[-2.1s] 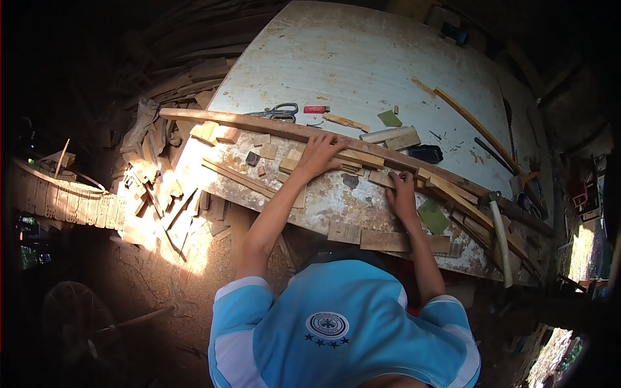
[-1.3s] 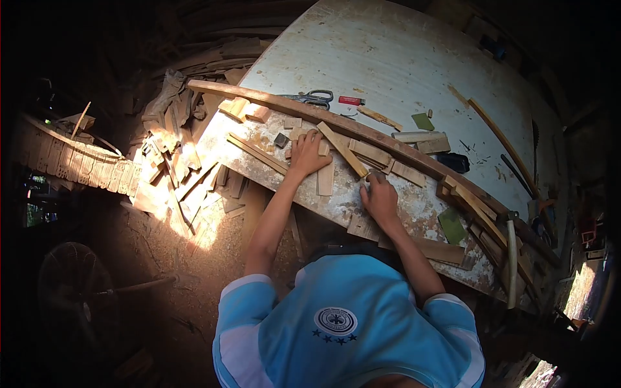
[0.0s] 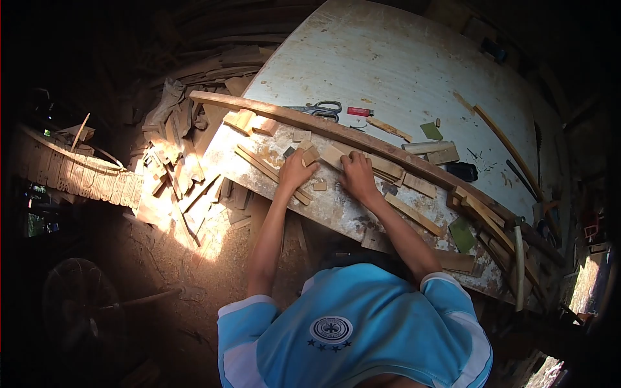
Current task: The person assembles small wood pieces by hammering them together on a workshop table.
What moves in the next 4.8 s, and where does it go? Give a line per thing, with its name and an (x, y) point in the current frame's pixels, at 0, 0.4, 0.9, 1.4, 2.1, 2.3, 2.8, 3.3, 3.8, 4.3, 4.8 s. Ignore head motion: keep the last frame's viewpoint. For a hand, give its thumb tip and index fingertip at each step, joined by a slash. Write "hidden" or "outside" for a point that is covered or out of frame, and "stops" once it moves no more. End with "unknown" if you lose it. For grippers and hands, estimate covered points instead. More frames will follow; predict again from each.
short tan wood block: (419, 184) (419, 184) (419, 184) (422, 190) (424, 182) (421, 180) (417, 179) (414, 179) (413, 178) (414, 178) (395, 179)
narrow yellowish wood stick: (414, 214) (414, 214) (405, 205) (403, 210) stops
flat pale wood slat: (333, 157) (347, 152) stops
small tan wood offcut: (310, 155) (319, 152) (354, 160) (385, 179) (387, 166) (383, 165) (383, 165) (383, 165) (383, 165) (383, 165) hidden
left hand: (318, 166)/(304, 155) (321, 158)/(315, 147) (356, 170)/(355, 152) (394, 188)/(390, 178) (384, 167)/(385, 157) (366, 156)/(362, 146) (368, 175)/(366, 151) (376, 173)/(368, 151) (376, 171)/(371, 153) (375, 171)/(367, 150) (386, 159)/(392, 156)
right hand: (344, 178)/(345, 162) (364, 175)/(364, 162) (409, 217)/(418, 200) (431, 194)/(427, 193) (423, 196)/(434, 186) (424, 196)/(433, 185) (423, 194)/(429, 185) (422, 196)/(424, 184) (421, 192)/(421, 182) (420, 196)/(421, 181) (399, 198)/(404, 182)

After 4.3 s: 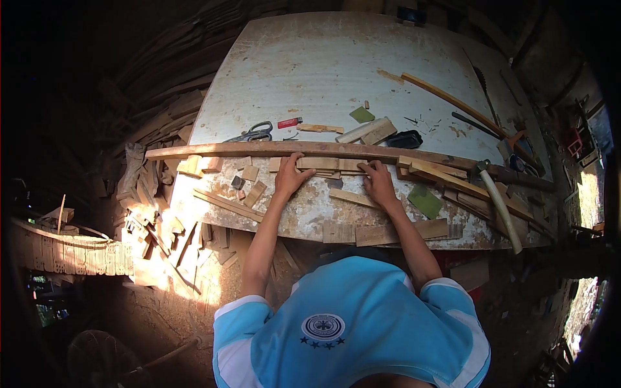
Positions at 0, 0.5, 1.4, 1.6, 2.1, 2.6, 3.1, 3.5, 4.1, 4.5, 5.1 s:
short tan wood block: (353, 165) (329, 172) (350, 163) (350, 163) hidden hidden hidden hidden hidden hidden hidden
narrow yellowish wood stick: (353, 198) (353, 198) (353, 198) (341, 188) (319, 156) (331, 157) stops
short flat wood strip: (254, 194) (254, 194) (254, 194) (254, 194) (254, 194) (253, 194) (272, 163) (279, 170) (279, 161) stops
left hand: (314, 171)/(301, 155) (316, 157)/(322, 153) (335, 219)/(333, 206) (336, 248)/(337, 222) (327, 241)/(330, 218) (286, 203)/(280, 188) (276, 171)/(278, 157) (276, 176)/(273, 164) (275, 165)/(275, 153) (236, 199)/(235, 192) (258, 174)/(253, 169)
right hand: (365, 179)/(360, 165) (338, 188)/(339, 172) (365, 205)/(367, 189) (362, 199)/(357, 184) (342, 167)/(336, 152) (359, 240)/(356, 217) (360, 238)/(360, 212) stops

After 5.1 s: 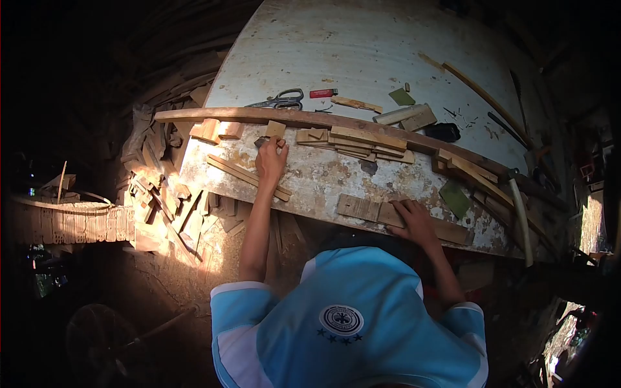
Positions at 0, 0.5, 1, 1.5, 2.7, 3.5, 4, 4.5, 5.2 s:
hammer with pale handle: (522, 215) (522, 215) (522, 215) (522, 215) (522, 215) (522, 215) (522, 215) (513, 215) (517, 158)
bundle of long orange and pale wood strips: (499, 194) (499, 194) (499, 194) (499, 194) (499, 194) (499, 194) (499, 194) (499, 194) (501, 207)
flat brown plank: (425, 224) (420, 218) (379, 192) stops
left hand: (286, 146)/(280, 140) (380, 223)/(383, 191) (329, 186)/(332, 163) (372, 253)/(363, 258) (429, 290)/(428, 279) (498, 225)/(495, 224) (502, 225)/(501, 224) (523, 209)/(519, 211) (535, 180)/(531, 171)
right hand: (390, 229)/(394, 201) (388, 225)/(393, 193) (445, 231)/(461, 215) (428, 287)/(424, 290) (495, 301)/(491, 301) (533, 223)/(533, 219) (531, 228)/(533, 222) (544, 245)/(550, 236) (550, 247)/(556, 237)

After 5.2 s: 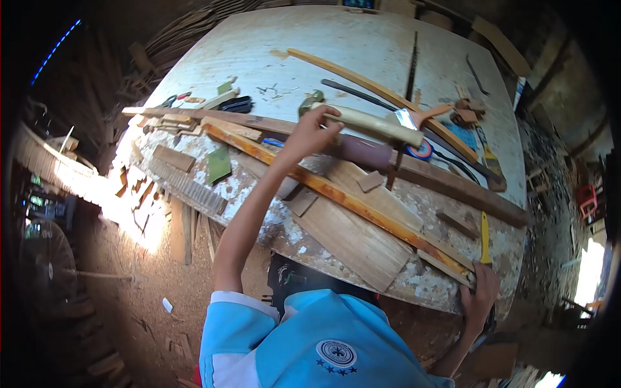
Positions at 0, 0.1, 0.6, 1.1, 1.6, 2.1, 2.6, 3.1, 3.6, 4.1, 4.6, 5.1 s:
bundle of long orange and pale wood strips: (344, 200) (343, 196) (331, 195) (279, 182) (274, 189) (275, 174) (271, 189) (272, 172) (268, 180) (266, 186) (267, 177) (274, 164)
long ribbed grey plank: (186, 186) (186, 186) (186, 186) (186, 186) (186, 186) (184, 184) (193, 184) (185, 172) stops
pale wood batten: (233, 127) (233, 127) (233, 127) (233, 127) (233, 127) (233, 127) (233, 127) (233, 127) (233, 127) (233, 127) (211, 104) (176, 154)
left hand: (341, 125)/(337, 116) (328, 148)/(324, 140) (303, 201)/(291, 193) (261, 233)/(261, 233) (258, 208)/(250, 198) (200, 178)/(177, 182) (192, 167)/(175, 171) (186, 160)/(176, 164) (182, 165)/(185, 171) (175, 167)/(172, 163) (206, 114)/(206, 104) (165, 149)/(167, 156)
right hand: (465, 284)/(476, 263) (466, 283)/(478, 263) (468, 293)/(480, 267) (370, 245)/(383, 218) (357, 241)/(367, 214) (358, 237)/(371, 212) (358, 242)/(368, 213) (359, 240)/(371, 213) (357, 241)/(370, 212) (355, 242)/(364, 212) (355, 240)/(369, 211) (354, 237)/(372, 212)

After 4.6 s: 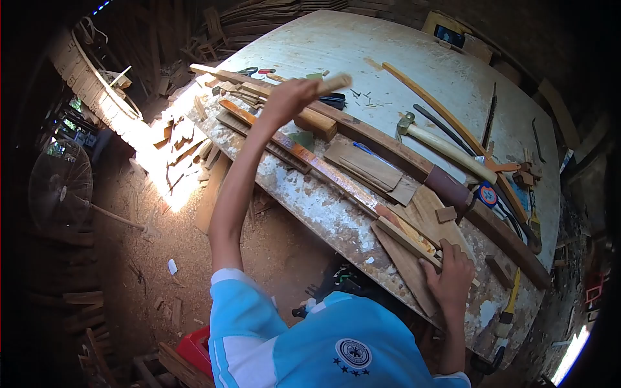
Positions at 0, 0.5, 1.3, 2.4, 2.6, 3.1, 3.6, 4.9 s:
bundle of long orange and pale wood strips: (338, 178) (352, 168) (343, 184) (389, 229) (361, 209) (342, 185) (341, 160) (338, 179)
pale wood batten: (318, 88) (251, 124) hidden hidden hidden hidden (255, 116) (244, 128)
left hand: (314, 96)/(317, 87) (243, 116)/(242, 123) (240, 57)/(191, 28) (565, 230)/(606, 189) (515, 112)/(541, 49) unknown

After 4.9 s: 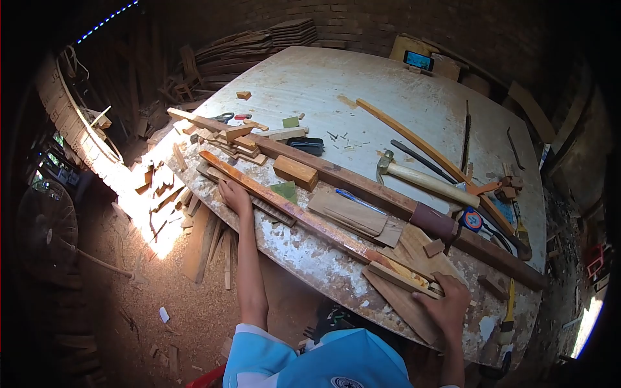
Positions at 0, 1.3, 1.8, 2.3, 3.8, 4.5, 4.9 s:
bundle of long orange and pale wood strips: (325, 231) (320, 227) (323, 237) (336, 246) stops
left hand: (228, 180)/(220, 178) (227, 181)/(218, 176) (244, 173)/(238, 161) (424, 300)/(434, 271) (350, 234)/(364, 204) (352, 232)/(362, 201) (356, 229)/(369, 202)
right hand: (416, 297)/(434, 277) (413, 294)/(432, 273) (414, 297)/(428, 270) (431, 310)/(453, 280) (485, 288)/(494, 274) (500, 286)/(508, 277) (511, 284)/(509, 277)

